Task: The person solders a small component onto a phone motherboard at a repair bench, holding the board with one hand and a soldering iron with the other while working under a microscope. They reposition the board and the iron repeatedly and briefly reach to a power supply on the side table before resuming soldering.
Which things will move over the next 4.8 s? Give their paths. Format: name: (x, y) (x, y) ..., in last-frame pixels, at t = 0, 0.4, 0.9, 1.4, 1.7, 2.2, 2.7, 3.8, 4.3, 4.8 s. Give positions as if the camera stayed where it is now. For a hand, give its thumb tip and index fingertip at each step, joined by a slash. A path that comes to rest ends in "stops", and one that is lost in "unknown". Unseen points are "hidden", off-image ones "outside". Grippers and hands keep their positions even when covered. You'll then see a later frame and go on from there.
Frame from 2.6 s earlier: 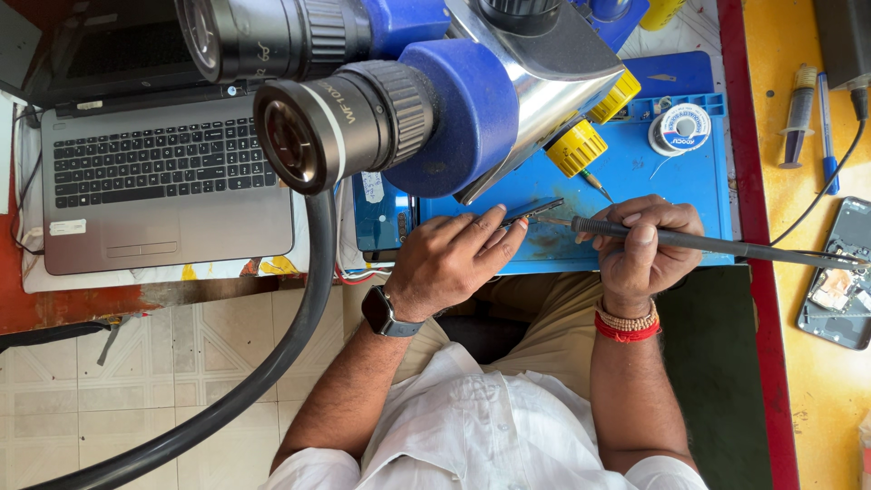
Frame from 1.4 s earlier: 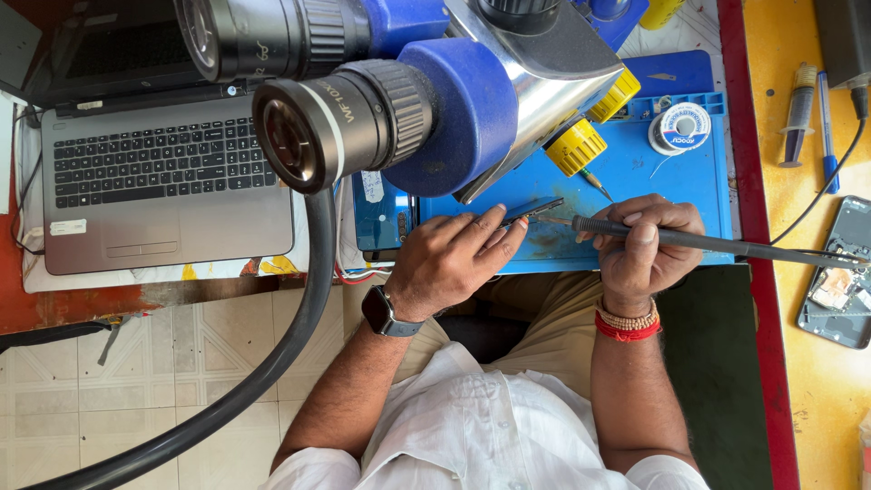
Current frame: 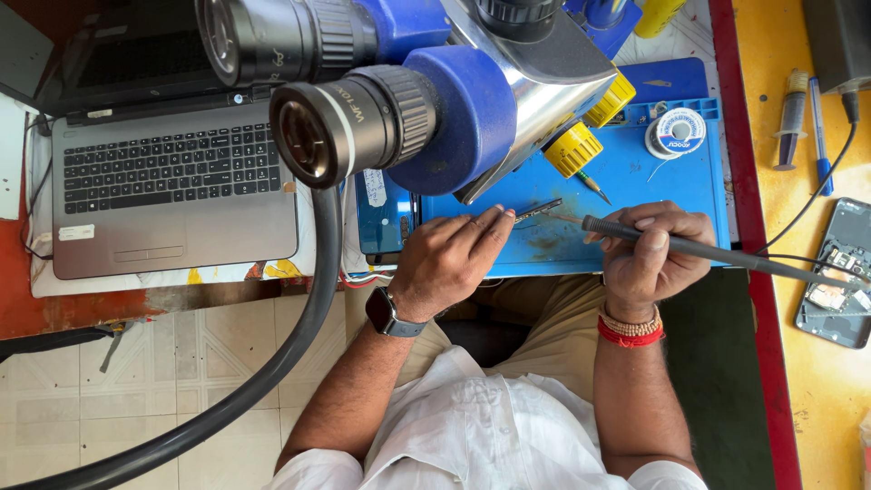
phone motherboard: (532, 212) (529, 211) (521, 197) (520, 190) (520, 193) (521, 193) (521, 193) (511, 186) stops
gray soldering iron: (664, 241) (671, 247) (644, 306) (619, 318) (616, 320) (655, 292) (670, 299) (658, 284) stops
left hand: (496, 232)/(505, 210) (500, 228)/(500, 209) (496, 224)/(496, 203) (491, 221)/(492, 200) (492, 222)/(493, 201) (492, 222)/(492, 202) (490, 223)/(492, 205) (487, 218)/(485, 198) stops
right hand: (660, 228)/(654, 224) (668, 237)/(666, 231) (616, 273)/(630, 275) (587, 281)/(597, 281) (588, 284)/(593, 283) (641, 267)/(630, 281) (653, 281)/(659, 273) (625, 262)/(640, 262) (626, 261)/(639, 260) (626, 256)/(635, 256)

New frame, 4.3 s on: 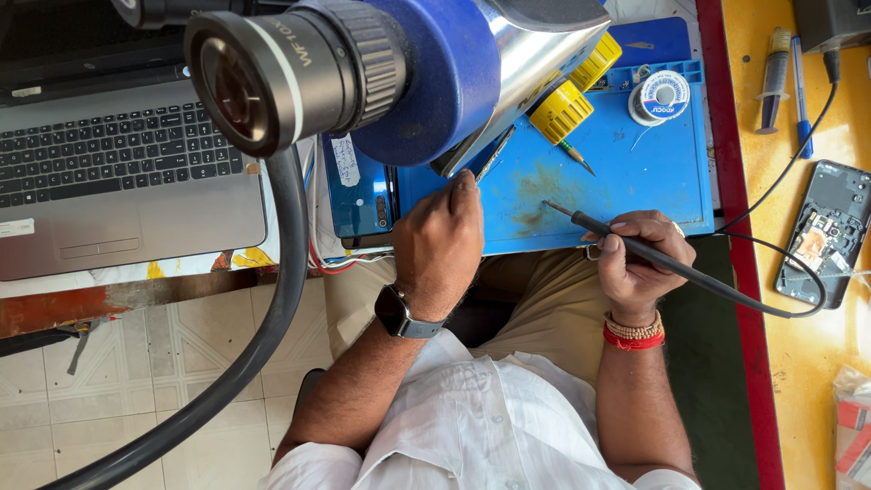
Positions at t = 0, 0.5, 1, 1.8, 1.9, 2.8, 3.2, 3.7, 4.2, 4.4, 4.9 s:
gray soldering iron: (642, 250) (641, 249) (638, 273) (657, 250) (656, 250) (657, 248) (662, 249) (690, 211) (672, 235) (667, 239) (664, 238)
right hand: (610, 230)/(623, 229) (610, 224)/(619, 224) (606, 240)/(620, 240) (624, 226)/(639, 226) (625, 226)/(638, 224) (627, 224)/(638, 224) (635, 226)/(644, 227) (675, 190)/(675, 205) (642, 217)/(648, 214) (640, 219)/(645, 219) (637, 217)/(642, 219)

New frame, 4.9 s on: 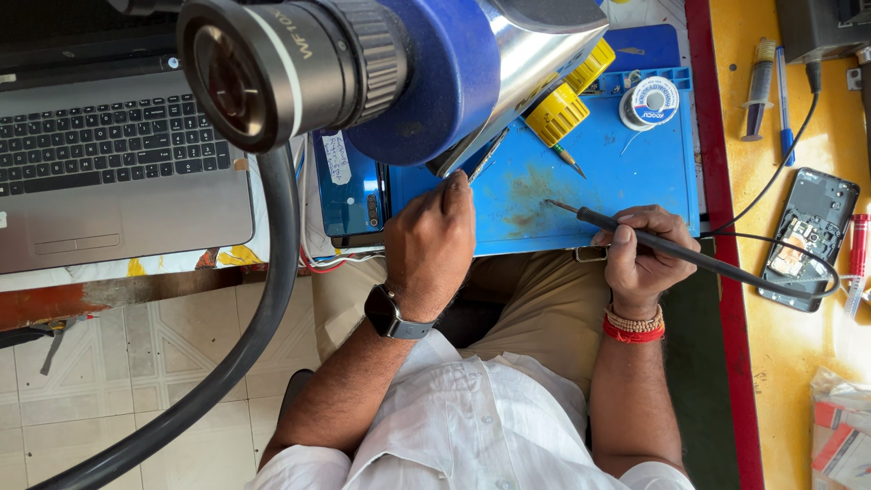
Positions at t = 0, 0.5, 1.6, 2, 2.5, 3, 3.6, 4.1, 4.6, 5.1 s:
gray soldering iron: (652, 241) (651, 238) (646, 237) (654, 236) (660, 238) (576, 242) (570, 243) stops
right hand: (626, 219)/(631, 221) (626, 216)/(634, 218) (620, 214)/(627, 215) (632, 214)/(638, 216) (654, 223)/(657, 217) (557, 230)/(577, 220) (550, 223)/(563, 217) (548, 219)/(561, 215) stops

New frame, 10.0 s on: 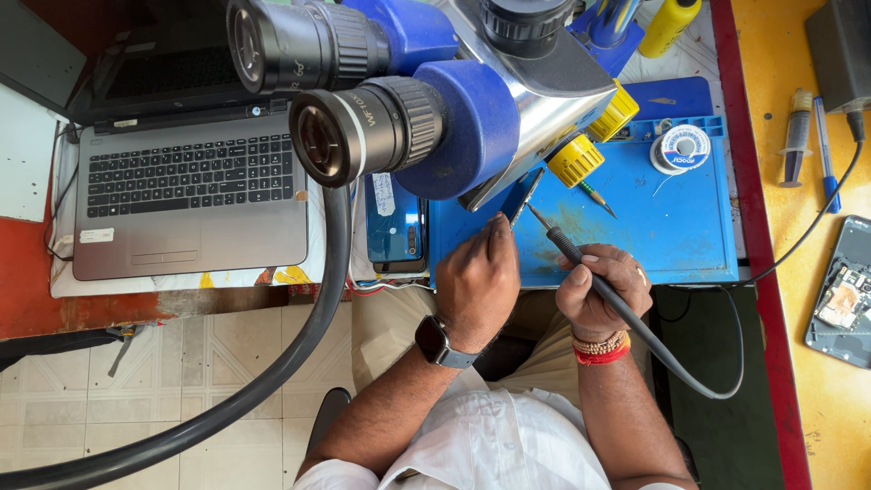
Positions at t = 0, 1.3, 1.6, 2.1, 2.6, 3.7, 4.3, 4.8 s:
gray soldering iron: (599, 283) (599, 284) (599, 284) (600, 284) (601, 284) (601, 284) (616, 290) (713, 303)
right hand: (578, 259)/(595, 258) (578, 261)/(593, 259) (577, 259)/(592, 257) (579, 258)/(593, 257) (577, 259)/(592, 258) (578, 260)/(593, 258) (595, 273)/(613, 266) (689, 287)/(699, 283)

